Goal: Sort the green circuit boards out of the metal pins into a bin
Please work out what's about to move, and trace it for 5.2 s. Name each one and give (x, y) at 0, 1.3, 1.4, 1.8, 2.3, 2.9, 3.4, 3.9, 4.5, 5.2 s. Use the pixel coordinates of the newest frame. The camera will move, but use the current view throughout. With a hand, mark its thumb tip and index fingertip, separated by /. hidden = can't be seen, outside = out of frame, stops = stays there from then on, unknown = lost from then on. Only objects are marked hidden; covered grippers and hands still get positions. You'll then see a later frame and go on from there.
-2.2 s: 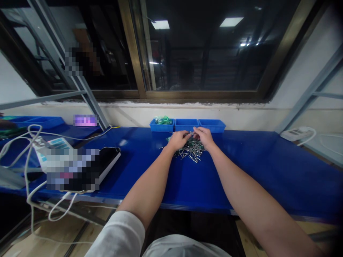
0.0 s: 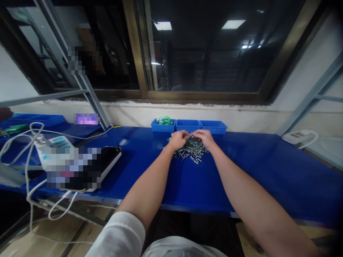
left hand: (189, 137)/(189, 136) (186, 143)/(188, 142) (186, 144)/(188, 142) (186, 144)/(187, 144) (185, 144)/(187, 145) (189, 137)/(189, 135) (187, 137)/(188, 132) (181, 135)/(183, 132) (188, 146)/(188, 146) (189, 138)/(189, 137)
right hand: (194, 134)/(193, 135) (190, 142)/(190, 141) (190, 142)/(190, 141) (190, 143)/(190, 142) (190, 141)/(190, 142) (191, 134)/(192, 139) (194, 131)/(194, 137) (197, 128)/(194, 126) (191, 132)/(191, 137) (191, 136)/(190, 138)

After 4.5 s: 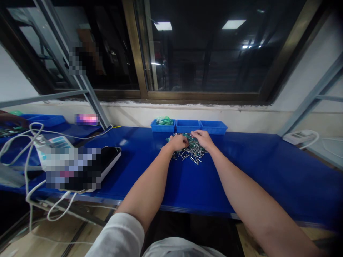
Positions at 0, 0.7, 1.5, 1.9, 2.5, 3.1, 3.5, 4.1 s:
left hand: (188, 146)/(188, 146) (189, 139)/(189, 137) (183, 130)/(183, 131) (187, 136)/(187, 135) (192, 146)/(193, 146) (186, 136)/(186, 138) (189, 136)/(187, 138) (188, 134)/(186, 136)
right hand: (191, 133)/(191, 137) (191, 136)/(190, 138) (191, 131)/(196, 139) (199, 124)/(194, 126) (197, 127)/(195, 135) (191, 135)/(190, 137) (192, 134)/(192, 136) (202, 123)/(200, 130)

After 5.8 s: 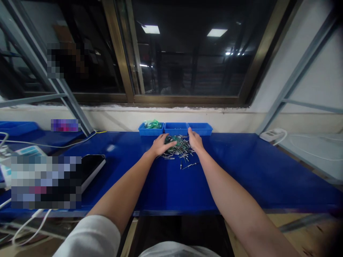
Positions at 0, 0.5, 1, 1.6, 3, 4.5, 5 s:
left hand: (175, 143)/(170, 134) (169, 176)/(160, 147) (181, 155)/(176, 137) (181, 145)/(176, 137) (179, 138)/(178, 134) (173, 136)/(174, 138) (173, 135)/(173, 131)
right hand: (190, 128)/(187, 133) (198, 175)/(201, 147) (176, 147)/(181, 138) (181, 136)/(179, 135) (192, 125)/(190, 127) (179, 139)/(179, 137) (185, 133)/(185, 137)

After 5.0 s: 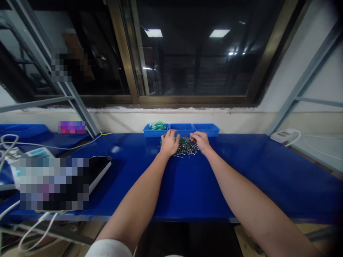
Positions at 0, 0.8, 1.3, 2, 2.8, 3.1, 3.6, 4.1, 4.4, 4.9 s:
left hand: (178, 135)/(178, 132) (177, 139)/(179, 137) (178, 143)/(180, 145) (178, 141)/(180, 143) (177, 133)/(175, 127) (175, 134)/(174, 128) (176, 138)/(176, 134) (178, 139)/(178, 137) (184, 140)/(184, 139) (179, 139)/(181, 141)
right hand: (191, 133)/(191, 138) (189, 143)/(187, 142) (184, 144)/(181, 143) (184, 142)/(182, 143) (193, 132)/(193, 136) (200, 132)/(201, 124) (189, 141)/(189, 142) (189, 138)/(189, 140) (187, 135)/(187, 132) (185, 138)/(186, 138)

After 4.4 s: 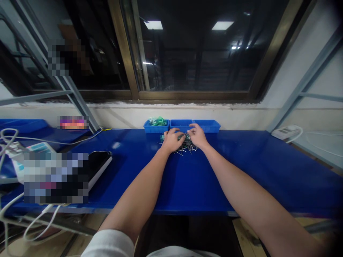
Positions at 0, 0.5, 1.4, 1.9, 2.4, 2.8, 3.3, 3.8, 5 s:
right hand: (188, 131)/(188, 128) (186, 134)/(186, 134) (197, 133)/(195, 129) (189, 139)/(188, 139) (188, 137)/(187, 139) (185, 134)/(184, 136) (187, 131)/(188, 136) (196, 127)/(196, 129) (188, 133)/(187, 133)

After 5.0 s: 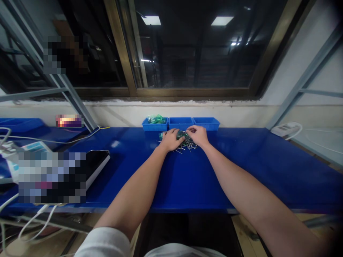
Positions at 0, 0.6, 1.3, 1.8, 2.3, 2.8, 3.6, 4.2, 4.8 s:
left hand: (184, 137)/(180, 130) (181, 134)/(182, 135) (178, 132)/(179, 130) (180, 134)/(178, 130) (180, 136)/(181, 134) (182, 137)/(183, 133) (181, 134)/(182, 134) stops
right hand: (187, 131)/(186, 130) (185, 132)/(186, 132) (214, 117)/(201, 121) (190, 130)/(191, 131) (187, 138)/(186, 137) (184, 135)/(183, 135) (185, 132)/(185, 133) (187, 131)/(186, 132) (184, 133)/(184, 133)

